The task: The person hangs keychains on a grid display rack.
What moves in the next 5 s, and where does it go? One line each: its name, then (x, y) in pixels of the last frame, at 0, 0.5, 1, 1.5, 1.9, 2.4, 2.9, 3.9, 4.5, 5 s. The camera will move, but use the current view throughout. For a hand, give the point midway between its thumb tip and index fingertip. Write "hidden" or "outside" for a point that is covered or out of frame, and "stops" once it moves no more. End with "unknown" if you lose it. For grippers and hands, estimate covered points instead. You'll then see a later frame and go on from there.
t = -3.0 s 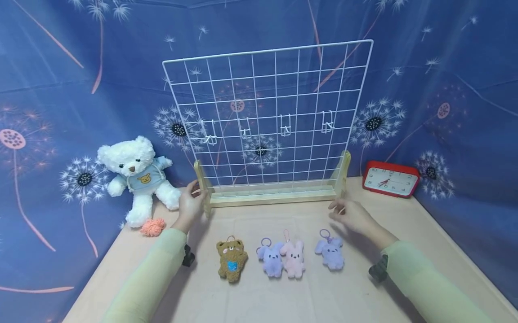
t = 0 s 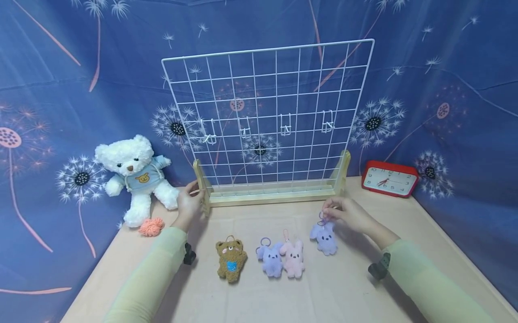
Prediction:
purple plush bunny keychain: (325, 238) (318, 215) (321, 204) (323, 188) (326, 174) (328, 161) (329, 152) (323, 150) stops
right hand: (331, 213) (331, 197) (334, 185) (337, 166) (340, 150) (344, 131) (344, 121) (340, 119) (348, 121) (348, 134)

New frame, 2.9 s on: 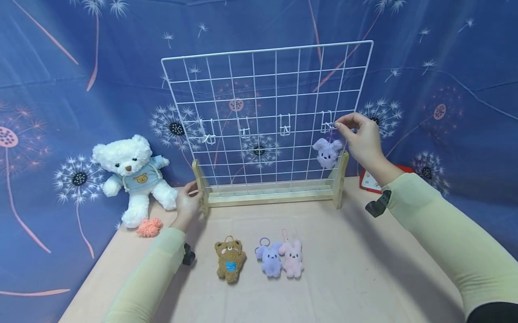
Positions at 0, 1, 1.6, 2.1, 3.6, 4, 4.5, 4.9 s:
right hand: (343, 121) (339, 120) (347, 122) (347, 135) (293, 221) (290, 228) stops

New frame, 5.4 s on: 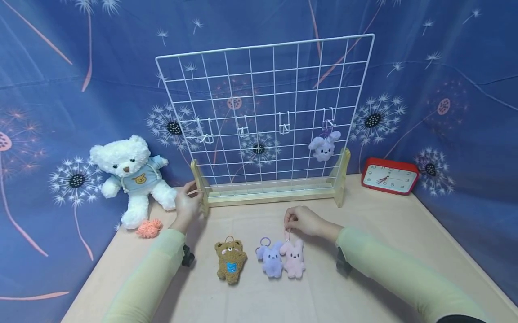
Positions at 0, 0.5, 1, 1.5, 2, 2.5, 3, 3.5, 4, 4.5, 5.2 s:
pink plush bunny keychain: (294, 259) (293, 259) (294, 256) (292, 248) (287, 220) (283, 203) (284, 189) (288, 175) (286, 164) (287, 158) (285, 157)
right hand: (291, 227) (290, 227) (289, 222) (287, 214) (286, 199) (285, 182) (289, 162) (294, 142) (293, 129) (294, 122) (291, 122)

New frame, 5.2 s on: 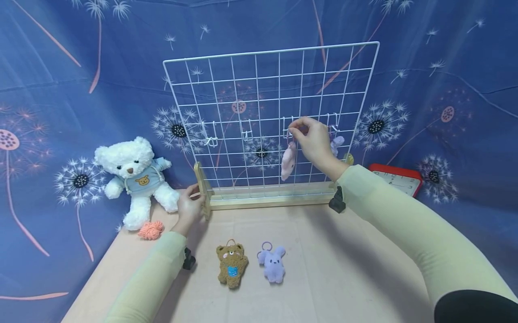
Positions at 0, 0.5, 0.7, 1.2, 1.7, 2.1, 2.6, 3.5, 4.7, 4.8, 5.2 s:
purple plush bunny keychain: (273, 265) (273, 265) (273, 265) (273, 265) (273, 265) (273, 265) (273, 265) (273, 264) (273, 264) (272, 262) (269, 251)
right hand: (295, 126) (296, 126) (296, 125) (300, 124) (299, 140) (286, 170) (273, 212) (271, 248) (272, 239) (272, 236) (271, 226)

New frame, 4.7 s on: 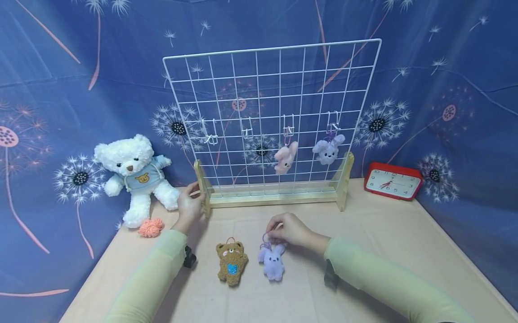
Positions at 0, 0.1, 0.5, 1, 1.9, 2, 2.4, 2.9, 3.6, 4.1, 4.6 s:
purple plush bunny keychain: (273, 262) (272, 260) (269, 249) (264, 233) (253, 207) (252, 204) (249, 193) (247, 178) (247, 164) (248, 159) (248, 158)
right hand: (272, 237) (272, 235) (271, 225) (267, 212) (258, 185) (257, 182) (254, 171) (253, 154) (254, 137) stops

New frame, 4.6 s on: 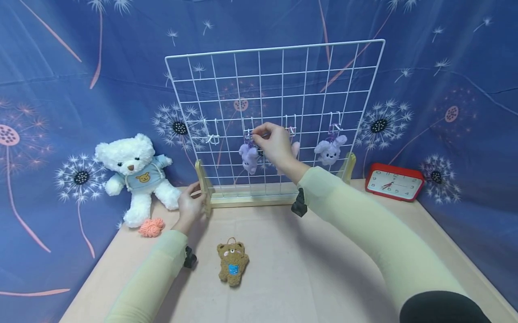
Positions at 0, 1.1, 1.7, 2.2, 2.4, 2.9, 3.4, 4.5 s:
right hand: (257, 133) (257, 145) (236, 202) (228, 236) (228, 240) (230, 243) (234, 242) (229, 235)

